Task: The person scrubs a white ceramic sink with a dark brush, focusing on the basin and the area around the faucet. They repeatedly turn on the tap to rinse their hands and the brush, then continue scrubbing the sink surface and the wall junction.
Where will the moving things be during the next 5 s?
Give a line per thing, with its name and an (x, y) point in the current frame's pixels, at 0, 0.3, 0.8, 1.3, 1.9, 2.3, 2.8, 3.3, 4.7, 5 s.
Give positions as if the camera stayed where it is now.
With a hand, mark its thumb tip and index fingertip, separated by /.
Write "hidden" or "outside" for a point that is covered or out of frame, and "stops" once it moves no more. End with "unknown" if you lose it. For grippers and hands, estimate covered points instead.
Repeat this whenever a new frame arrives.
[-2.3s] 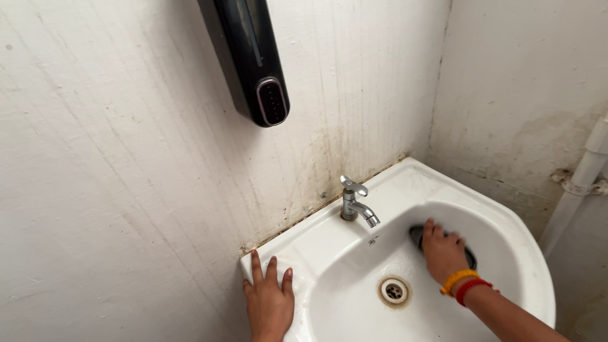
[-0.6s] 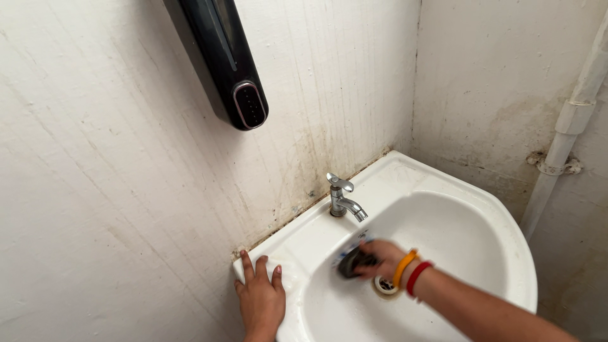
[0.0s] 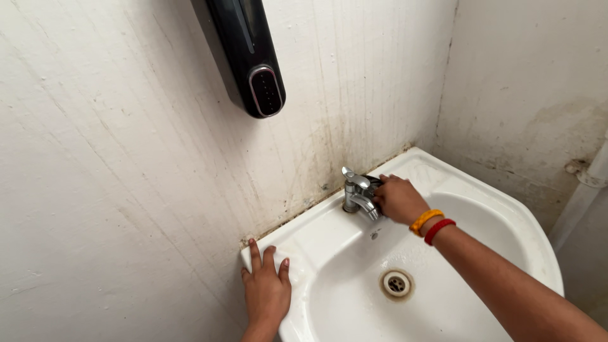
dark oval scrub brush: (377, 189) (371, 194) (395, 180) (497, 207) (360, 329) outside outside outside (396, 305) (396, 305)
left hand: (285, 260)/(271, 249) (285, 263)/(271, 253) (288, 267)/(277, 256) (290, 260)/(275, 250) (307, 308)/(286, 282) (292, 318)/(281, 286) (293, 311)/(289, 286) (291, 308)/(289, 288) (313, 253)/(303, 237) (367, 234)/(381, 233)
right hand: (382, 198)/(376, 197) (371, 202)/(369, 198) (388, 186)/(397, 171) (478, 223)/(474, 193) (324, 326)/(332, 309) outside/(435, 330) outside outside (396, 240)/(381, 236) (404, 236)/(385, 228)

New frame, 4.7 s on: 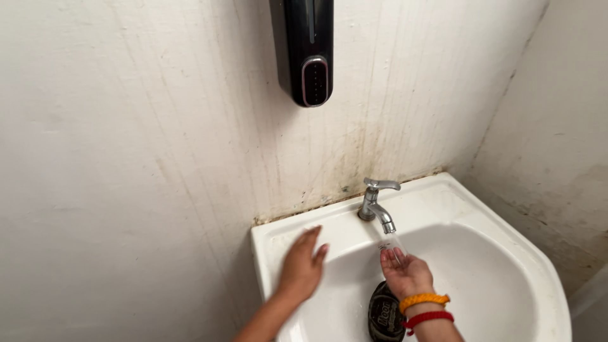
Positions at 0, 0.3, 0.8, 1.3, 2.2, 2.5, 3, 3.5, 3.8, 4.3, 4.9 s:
left hand: (326, 245)/(319, 227) (382, 242)/(397, 245) (368, 237)/(386, 231) (370, 228)/(389, 222) (394, 234)/(405, 234) (375, 242)/(383, 242) (372, 237)/(389, 234) (407, 245)/(414, 244) (377, 183)/(388, 178) (368, 231)/(381, 225) (369, 243)/(386, 237)
right hand: (410, 256)/(395, 248) (419, 253)/(401, 241) (421, 248)/(401, 235) (419, 240)/(400, 228) (439, 243)/(421, 235) (423, 250)/(400, 241) (421, 250)/(401, 236) (441, 255)/(431, 248) (408, 176)/(393, 174) (419, 233)/(408, 227) (427, 254)/(408, 242)

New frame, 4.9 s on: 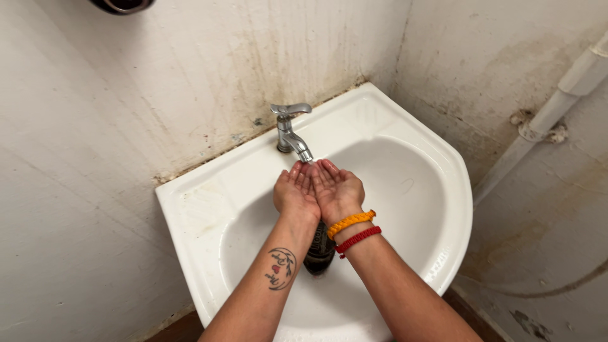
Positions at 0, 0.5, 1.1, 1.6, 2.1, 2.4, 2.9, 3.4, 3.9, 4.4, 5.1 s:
left hand: (283, 173)/(301, 163) (271, 175)/(287, 162) (190, 158)/(195, 159) (270, 169)/(289, 159) (275, 169)/(293, 154) (299, 168)/(313, 159) (238, 67)/(257, 68) (275, 139)/(280, 138) (299, 172)/(311, 166) (329, 165)/(336, 164) (321, 158)/(311, 178)
right hand: (343, 172)/(325, 163) (326, 173)/(310, 163) (235, 144)/(216, 149) (339, 168)/(318, 159) (339, 167)/(321, 154) (356, 170)/(340, 160) (291, 57)/(272, 72) (355, 166)/(343, 161) (329, 170)/(311, 158) (380, 95)/(360, 101) (346, 156)/(343, 166)

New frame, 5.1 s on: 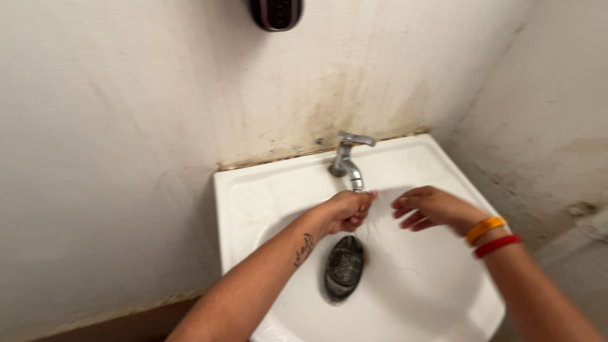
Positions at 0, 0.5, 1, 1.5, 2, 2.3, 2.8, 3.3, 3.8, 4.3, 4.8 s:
left hand: (375, 192)/(362, 208) (317, 230)/(286, 233) (375, 214)/(384, 219) (367, 193)/(365, 201) (287, 212)/(270, 232) (249, 202)/(256, 197) (235, 200)/(219, 172) (233, 212)/(215, 205) (241, 209)/(223, 199) (235, 244)/(212, 231) outside/(277, 329)
right hand: (403, 198)/(395, 206) (383, 197)/(369, 197) (450, 224)/(439, 227) (434, 212)/(419, 211) (380, 194)/(362, 191) (357, 192)/(340, 190) (276, 172)/(268, 176) (366, 200)/(358, 192) (383, 201)/(373, 190) (250, 244)/(240, 255) outside

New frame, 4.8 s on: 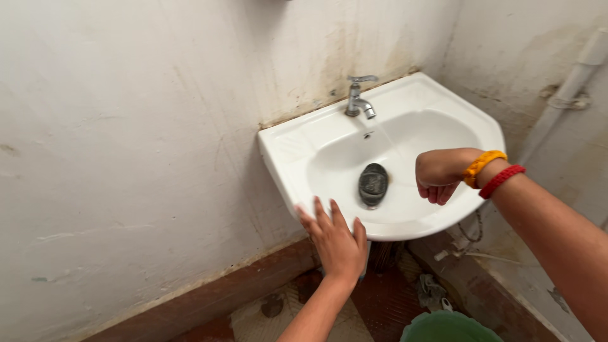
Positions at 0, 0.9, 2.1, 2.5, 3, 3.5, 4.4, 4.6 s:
left hand: (356, 220)/(329, 201) (383, 226)/(404, 197) (362, 130)/(373, 130) (370, 127)/(383, 118) (370, 130)/(380, 123) (374, 119)/(382, 110) (353, 114)/(353, 131) (372, 124)/(381, 131)
right hand: (431, 182)/(427, 194) (419, 157)/(409, 153) (393, 113)/(376, 116) (396, 115)/(379, 117) (390, 124)/(385, 120) (406, 108)/(392, 102) (383, 123)/(373, 121) (389, 116)/(378, 117)

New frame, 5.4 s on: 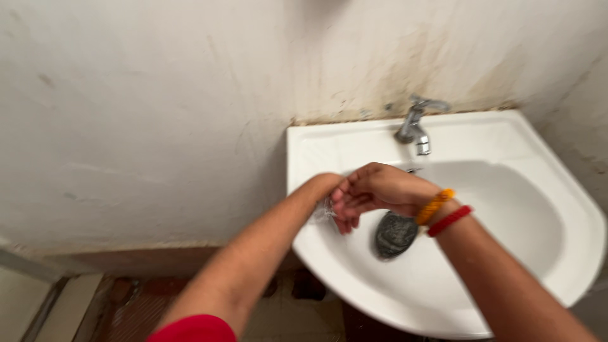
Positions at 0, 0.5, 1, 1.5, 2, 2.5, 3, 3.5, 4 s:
left hand: (371, 197)/(365, 218) (430, 206)/(431, 195) (390, 168)/(394, 167) (405, 162)/(425, 162) (425, 160)/(437, 156) (401, 157)/(417, 155) (400, 152)/(415, 148) (447, 114)/(464, 109) (393, 174)/(411, 171)
right hand: (354, 184)/(341, 199) (474, 209)/(462, 205) (459, 149)/(439, 152) (427, 159)/(413, 148) (454, 168)/(438, 155) (450, 179)/(435, 164) (448, 171)/(434, 158) (498, 111)/(486, 105) (448, 183)/(433, 172)

